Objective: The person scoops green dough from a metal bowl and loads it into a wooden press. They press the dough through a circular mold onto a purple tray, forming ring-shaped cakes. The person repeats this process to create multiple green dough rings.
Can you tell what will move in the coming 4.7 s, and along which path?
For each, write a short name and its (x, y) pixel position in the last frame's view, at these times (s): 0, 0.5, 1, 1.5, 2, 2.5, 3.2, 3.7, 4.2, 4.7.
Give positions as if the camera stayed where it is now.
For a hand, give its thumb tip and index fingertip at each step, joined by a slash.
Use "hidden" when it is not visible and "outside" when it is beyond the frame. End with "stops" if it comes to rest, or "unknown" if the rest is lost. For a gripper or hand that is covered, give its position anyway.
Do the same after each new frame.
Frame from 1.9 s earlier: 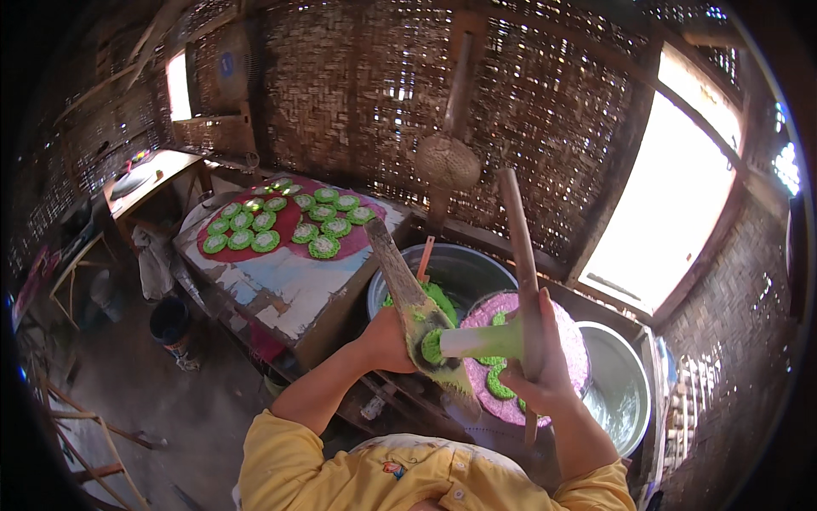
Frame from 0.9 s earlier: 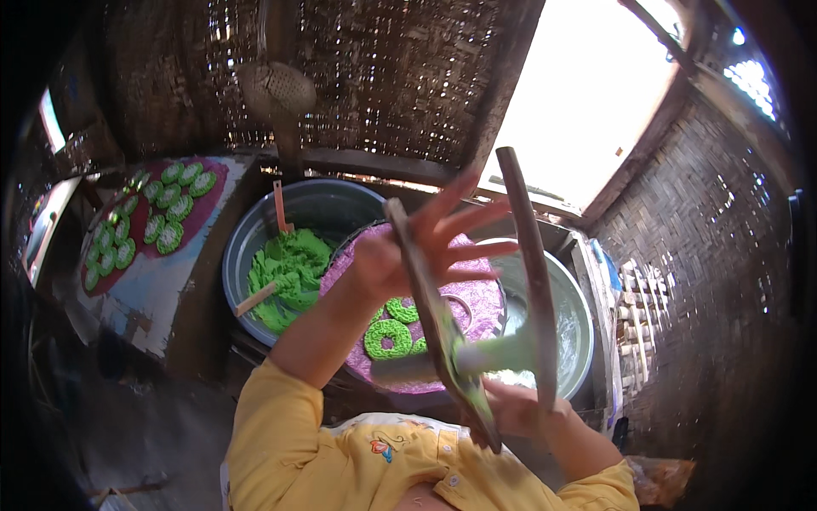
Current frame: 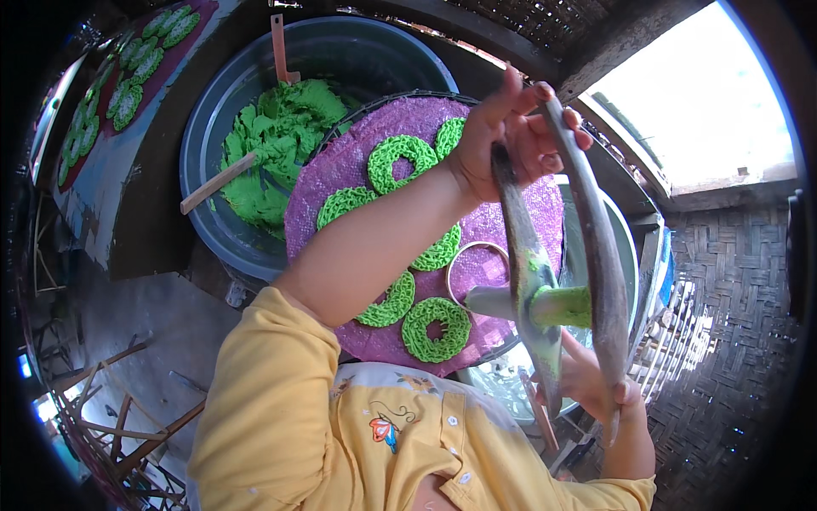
wooden press base with metal tube: (532, 300) (542, 264) (510, 276) (339, 279) (188, 276) (208, 265) (215, 265) (220, 273) (334, 294) (494, 312)
wooden press plunger: (605, 294) (595, 260) (565, 270) (364, 208) (118, 278) (141, 265) (147, 270) (152, 274) (325, 250) (589, 300)
thin circular ring mold: (479, 275) (479, 275) (479, 275) (478, 274) (478, 274) (507, 248) (451, 259) stops
round purple tray: (421, 236) (421, 236) (421, 236) (421, 236) (421, 236) (421, 236) (421, 236) (422, 231) (410, 221) (410, 221)
left hand: (497, 64)/(545, 88) (485, 35)/(519, 63) (425, 29)/(518, 49) (394, 199)/(374, 150) (233, 259)/(200, 239) (228, 258)/(237, 226) (242, 265)/(234, 246) (262, 286)/(256, 254) (379, 277)/(388, 211) outside/(581, 6)
right hand: (618, 397)/(552, 335) (603, 367)/(569, 318) (570, 391)/(536, 337) (520, 264)/(519, 256) (519, 266)/(522, 268) (544, 245)/(547, 250) (535, 197)/(542, 203) (554, 241)/(548, 247) (495, 374)/(485, 329) (617, 394)/(505, 346)

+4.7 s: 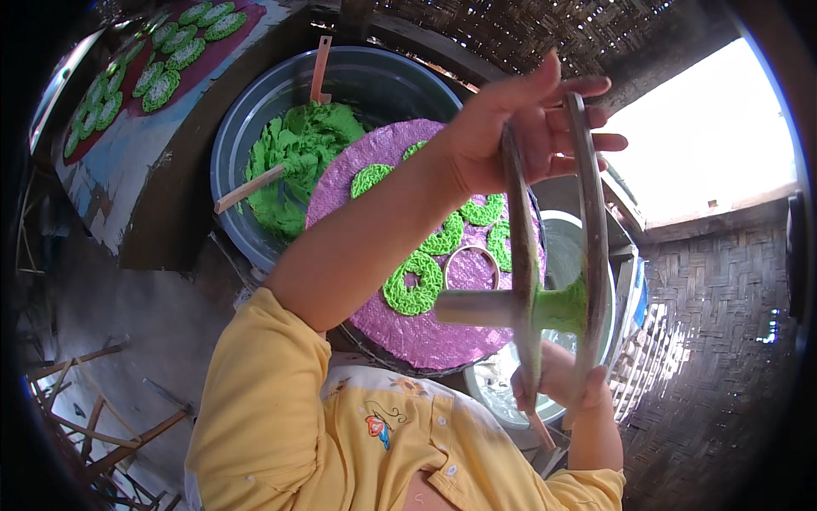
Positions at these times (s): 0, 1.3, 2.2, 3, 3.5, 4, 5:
wooden press base with metal tube: (525, 307) (496, 272) (307, 281) (295, 301) (446, 269) (498, 334) (489, 322)
wooden press plunger: (592, 294) (529, 277) (252, 226) (235, 245) (494, 272) (531, 330) (517, 322)
thin circular ring mold: (471, 272) (471, 272) (465, 277) (446, 334) stops
left hand: (529, 48)/(599, 91) (445, 95)/(505, 111) (288, 223)/(291, 177) (281, 227)/(288, 188) (462, 307)/(477, 252) (465, 134)/(529, 162) (451, 130)/(514, 167)
right hand: (613, 371)/(515, 348) (544, 349)/(532, 349) (497, 278)/(502, 280) (479, 332)/(484, 333) (467, 373)/(443, 354) (558, 387)/(519, 411) (534, 385)/(518, 383)

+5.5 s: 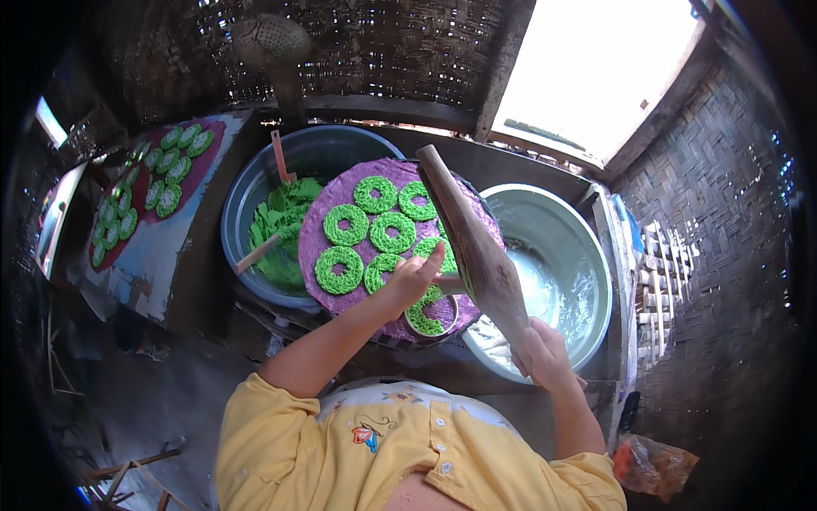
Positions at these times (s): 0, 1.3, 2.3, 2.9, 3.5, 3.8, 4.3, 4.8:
wooden press base with metal tube: (457, 276) (228, 295) (96, 201) (86, 202) (70, 215) (112, 211) (195, 229) (191, 213)
wooden press plunger: (489, 271) (85, 184) (162, 167) (155, 186) (131, 211) (147, 250) (179, 263) (209, 273)
wooden dough spatula: (257, 254) hidden (254, 265) (280, 263) (242, 212) (196, 204) (121, 232) (106, 231)
left hand: (437, 243)/(436, 277) (236, 230)/(229, 196) (101, 187)/(113, 173) (83, 206)/(100, 179) (83, 210)/(91, 189) (121, 213)/(133, 185) (194, 245)/(196, 211) (199, 226)/(200, 193)
right hand: (526, 327)/(510, 333) (141, 253)/(112, 180) (275, 261)/(285, 243) (291, 252)/(296, 265) (280, 213)/(281, 220) (258, 225)/(269, 225) (202, 224)/(225, 182) (204, 213)/(204, 195)

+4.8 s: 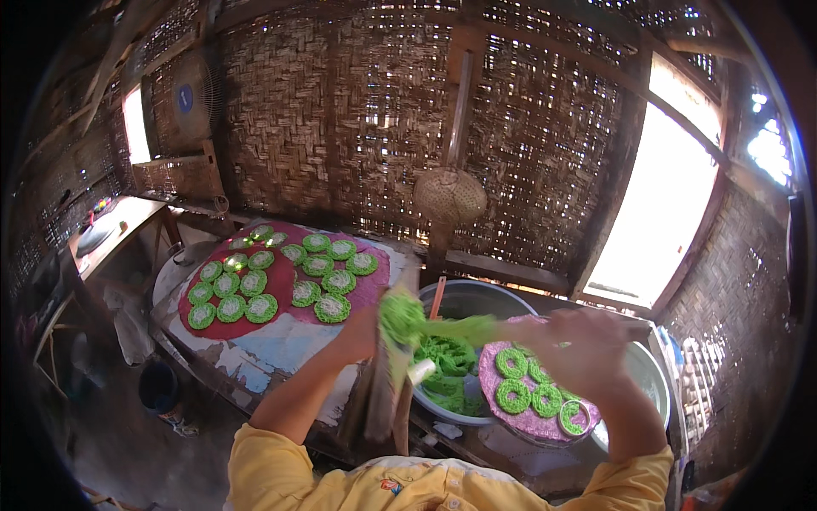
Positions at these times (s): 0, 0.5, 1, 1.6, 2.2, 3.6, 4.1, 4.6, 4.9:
wooden press base with metal tube: (397, 332) (391, 326) (405, 338) (420, 345) (409, 320) (329, 312) (499, 389) (580, 410) (608, 378)
wooden press plunger: (408, 390) (422, 385) (421, 386) (434, 384) (425, 365) (437, 391) (601, 374) (621, 385) (638, 366)
wooden dough spatula: (498, 331) (480, 352) (504, 336) (535, 345) (469, 341) hidden hidden (435, 386) (435, 386)
left hand: (409, 346)/(410, 316) (400, 298)/(418, 294) (418, 345)/(419, 318) (421, 355)/(423, 331) (421, 318)/(421, 299) (366, 342)/(382, 312) (503, 414)/(509, 382) (587, 429)/(592, 404) (615, 403)/(620, 370)
right hand: (521, 338)/(530, 325) (496, 365)/(506, 352) (526, 354)/(534, 340) (457, 354)/(449, 335) (476, 360)/(479, 348) (508, 366)/(420, 389) (581, 419)/(609, 334) (602, 445)/(630, 400) (657, 432)/(625, 404)

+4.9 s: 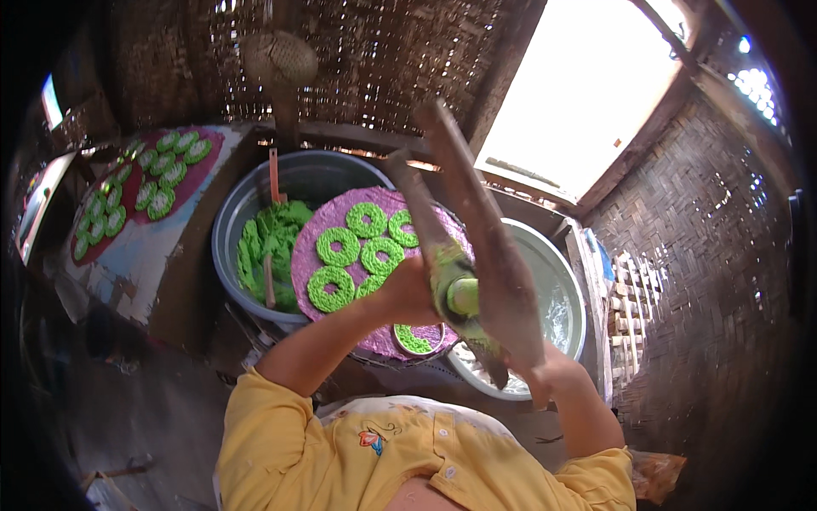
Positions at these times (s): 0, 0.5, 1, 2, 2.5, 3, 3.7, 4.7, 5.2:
wooden press base with metal tube: (452, 284) (494, 325) (442, 294) (413, 246) (274, 283) (275, 287) (276, 289) (326, 308) (475, 272)
wooden press plunger: (502, 275) (552, 287) (471, 268) (452, 233) (223, 273) (225, 274) (229, 276) (284, 277) (524, 247)
thin circular ring mold: (419, 333) (419, 333) (419, 333) (419, 333) (416, 336) (418, 336) (465, 293) stops
left hand: (463, 325)/(474, 274) (463, 217)/(481, 130) (355, 171)/(389, 177) (421, 282)/(420, 234) (319, 283)/(290, 274) (314, 284)/(287, 276) (316, 289)/(292, 277) (327, 271)/(327, 243) (423, 130)/(469, 117)
right hand: (519, 396)/(484, 329) (611, 364)/(519, 355) (532, 332)/(498, 333) (491, 320)/(453, 297) (444, 324)/(450, 326) (447, 319)/(452, 322) (492, 286)/(497, 292) (499, 284)/(498, 277) (572, 310)/(501, 319)

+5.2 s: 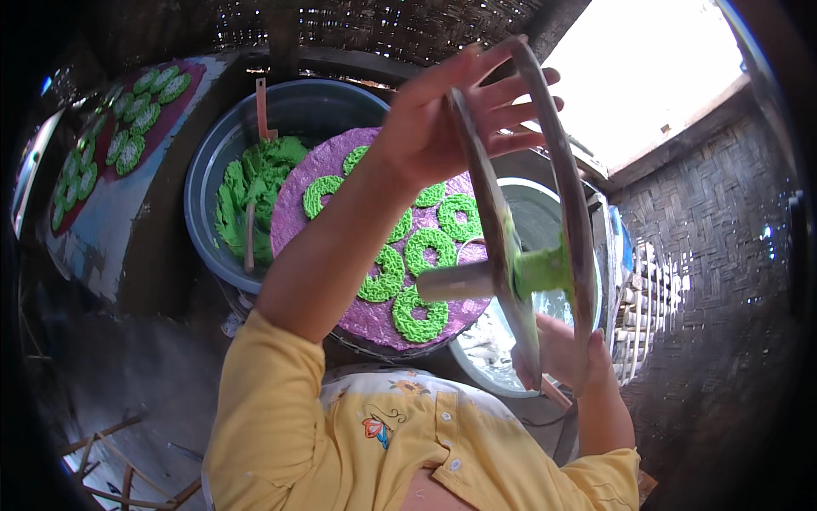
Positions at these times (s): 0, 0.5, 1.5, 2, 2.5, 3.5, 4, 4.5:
wooden press base with metal tube: (507, 275) (525, 261) (478, 245) hidden hidden (439, 287) (452, 285) (431, 295)
wooden press plunger: (577, 255) (556, 241) (510, 247) (418, 338) (314, 381) (476, 272) (482, 271) (461, 279)
left hand: (462, 61)/(530, 57) (453, 107)/(502, 109) (409, 92)/(465, 100) (191, 248)/(199, 230) (240, 309)/(227, 294) (426, 298)/(431, 240) (359, 130)/(422, 125) (346, 149)/(398, 143)
right hand: (607, 337)/(520, 319) (596, 297)/(556, 313) (535, 319)/(528, 316) (484, 427)/(466, 380) (390, 425)/(376, 377) (487, 344)/(445, 350) (522, 303)/(495, 330) (510, 314)/(498, 329)

